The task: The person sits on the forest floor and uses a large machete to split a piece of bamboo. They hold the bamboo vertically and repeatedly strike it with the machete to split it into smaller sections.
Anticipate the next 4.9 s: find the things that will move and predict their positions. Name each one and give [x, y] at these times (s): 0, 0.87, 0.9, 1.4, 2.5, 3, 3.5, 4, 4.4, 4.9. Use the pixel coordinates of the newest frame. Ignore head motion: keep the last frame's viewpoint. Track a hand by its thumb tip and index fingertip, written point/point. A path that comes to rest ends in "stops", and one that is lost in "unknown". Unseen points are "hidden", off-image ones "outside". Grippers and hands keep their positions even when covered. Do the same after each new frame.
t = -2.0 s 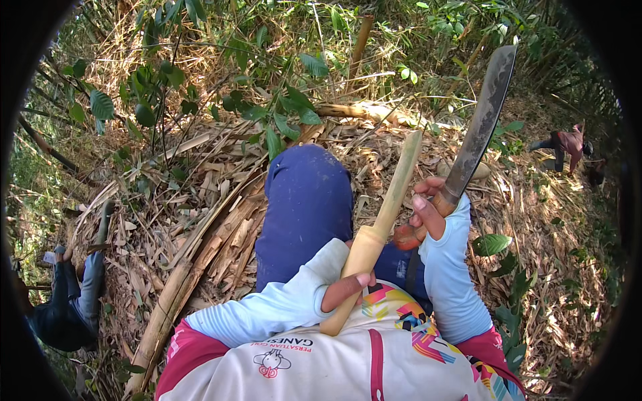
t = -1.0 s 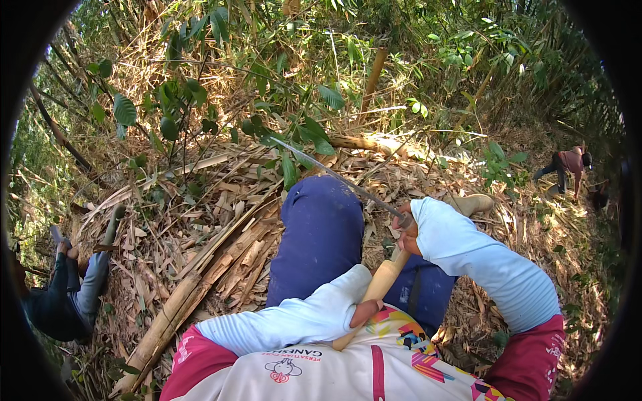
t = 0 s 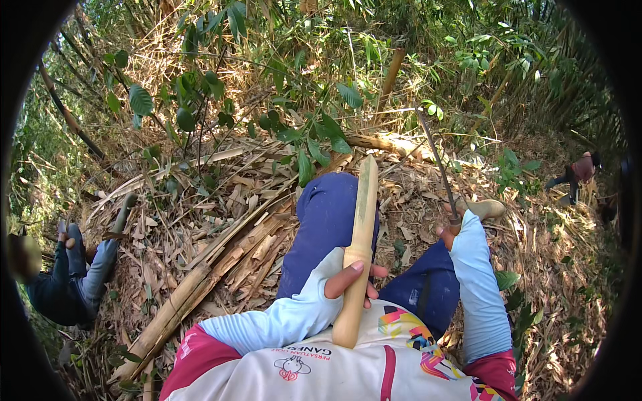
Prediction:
large steel machete: [443, 178] [337, 221] [334, 227] [331, 252] [327, 264] [331, 259] [335, 241] [335, 254] [335, 254] [336, 248]
left hand: [364, 262]/[371, 259] [365, 279]/[365, 276] [366, 279]/[365, 276] [369, 277]/[373, 272] [366, 280]/[371, 274] stops
right hand: [441, 228]/[450, 208] [393, 247]/[393, 228] [393, 248]/[392, 230] [391, 264]/[385, 242] [390, 271]/[386, 251] [394, 263]/[389, 245] [394, 253]/[393, 234] [396, 261]/[394, 243] stops

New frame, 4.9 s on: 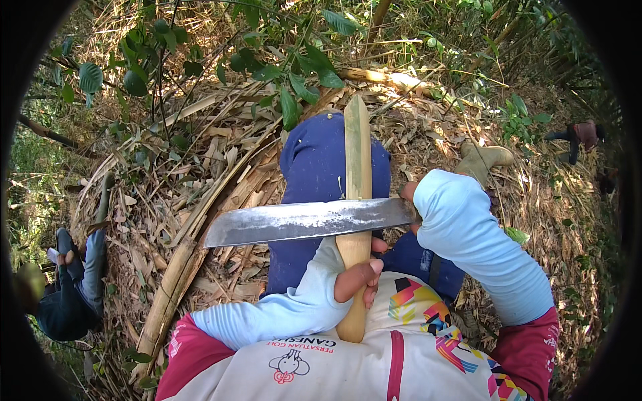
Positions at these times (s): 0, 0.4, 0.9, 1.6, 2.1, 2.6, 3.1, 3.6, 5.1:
large steel machete: [336, 218] [335, 230] [335, 191] [336, 194] [335, 162] [340, 138] [338, 139] [341, 125] [422, 182]
right hand: [414, 230]/[411, 203] [416, 227]/[412, 204] [418, 204]/[412, 185] [418, 201]/[410, 180] [416, 184]/[411, 165] [416, 159]/[407, 136] [417, 153]/[406, 131] [413, 146]/[403, 123] [415, 196]/[421, 185]

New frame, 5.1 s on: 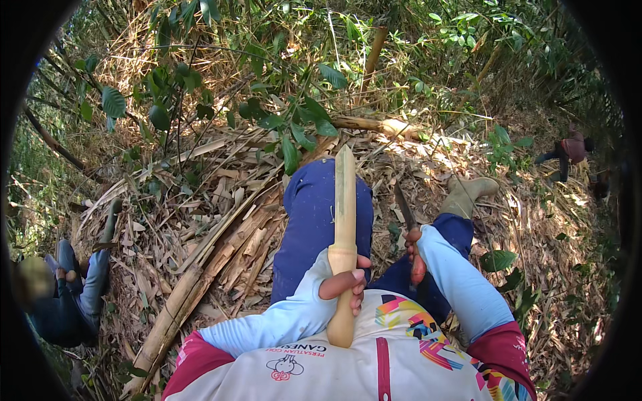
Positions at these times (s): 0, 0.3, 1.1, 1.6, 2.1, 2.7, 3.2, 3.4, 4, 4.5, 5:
large steel machete: [407, 216] [411, 180] [324, 236] [322, 243] [325, 243] [327, 236] [325, 206] [325, 226] [325, 218] [326, 199] [324, 179]
right hand: [401, 228]/[408, 219] [403, 237]/[409, 208] [386, 241]/[382, 225] [386, 235]/[381, 226] [390, 239]/[384, 228] [394, 235]/[387, 216] [388, 220]/[385, 200] [390, 223]/[387, 205] [391, 224]/[386, 207] [388, 209]/[382, 191] [382, 197]/[382, 182]

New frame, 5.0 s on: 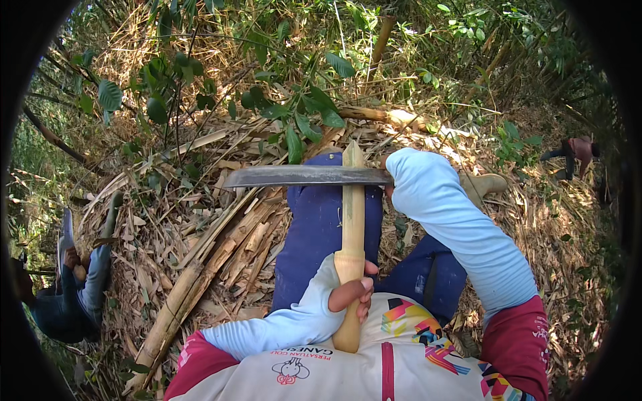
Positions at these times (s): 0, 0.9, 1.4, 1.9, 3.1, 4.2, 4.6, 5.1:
large steel machete: [331, 175] [332, 198] [332, 191] [336, 175] [336, 175] [337, 172] [337, 156] [357, 125]
right hand: [393, 196]/[393, 180] [400, 205]/[400, 190] [399, 195]/[399, 180] [400, 188]/[401, 172] [403, 178]/[400, 163] [403, 175]/[399, 161] [405, 169]/[400, 156] [402, 158]/[409, 144]

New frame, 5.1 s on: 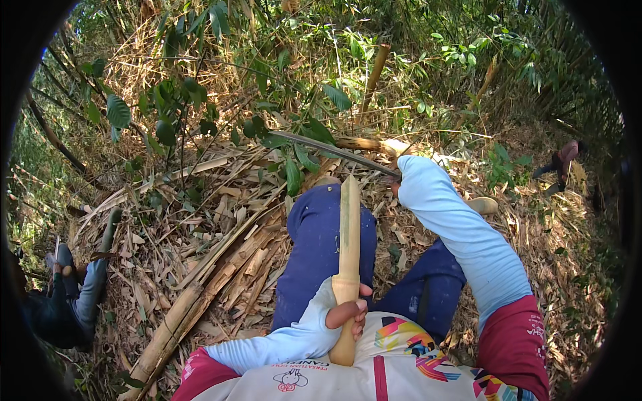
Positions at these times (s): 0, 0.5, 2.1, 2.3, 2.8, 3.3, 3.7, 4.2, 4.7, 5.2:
large steel machete: [353, 157] [331, 246] [328, 257] [327, 269] [331, 240] [335, 228] [332, 242] [333, 231] [335, 226] [336, 217]
right hand: [394, 188]/[401, 175] [390, 253]/[393, 237] [388, 257]/[388, 241] [389, 266]/[388, 249] [392, 254]/[391, 237] [395, 241]/[394, 224] [393, 237]/[393, 222] [396, 234]/[397, 219] [397, 225]/[395, 209] [395, 217]/[395, 203]

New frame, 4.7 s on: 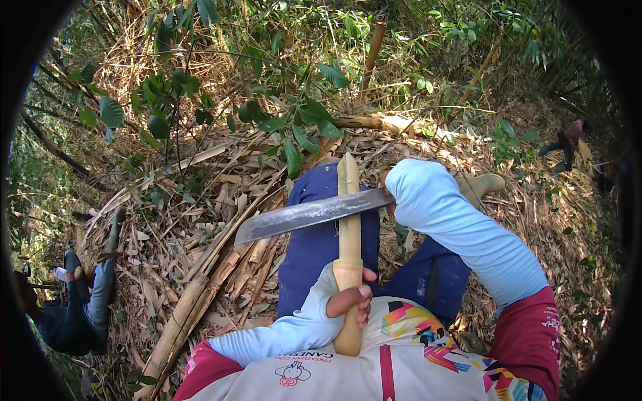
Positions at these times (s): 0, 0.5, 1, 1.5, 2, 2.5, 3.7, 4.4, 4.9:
large steel machete: [335, 208] [336, 198] [337, 187] [337, 179] [380, 142] [404, 232] [394, 227] [390, 229] [423, 227]
carved pointed bamboo piece: [349, 255] [349, 254] [348, 254] [348, 254] [347, 252] [347, 254] [306, 229] [268, 210] [285, 228]
left hand: [367, 290]/[368, 277] [368, 289]/[368, 276] [367, 290]/[367, 277] [367, 290]/[367, 277] [365, 288]/[366, 275] [364, 285]/[367, 275] [280, 267]/[287, 230] [268, 240]/[262, 211] [279, 258]/[305, 221]
right hand: [400, 203]/[398, 186] [398, 196]/[397, 180] [395, 187]/[395, 173] [397, 180]/[398, 165] [414, 173]/[419, 160] [394, 255]/[398, 246] [399, 233]/[397, 237] [389, 242]/[390, 239] [411, 251]/[426, 230]

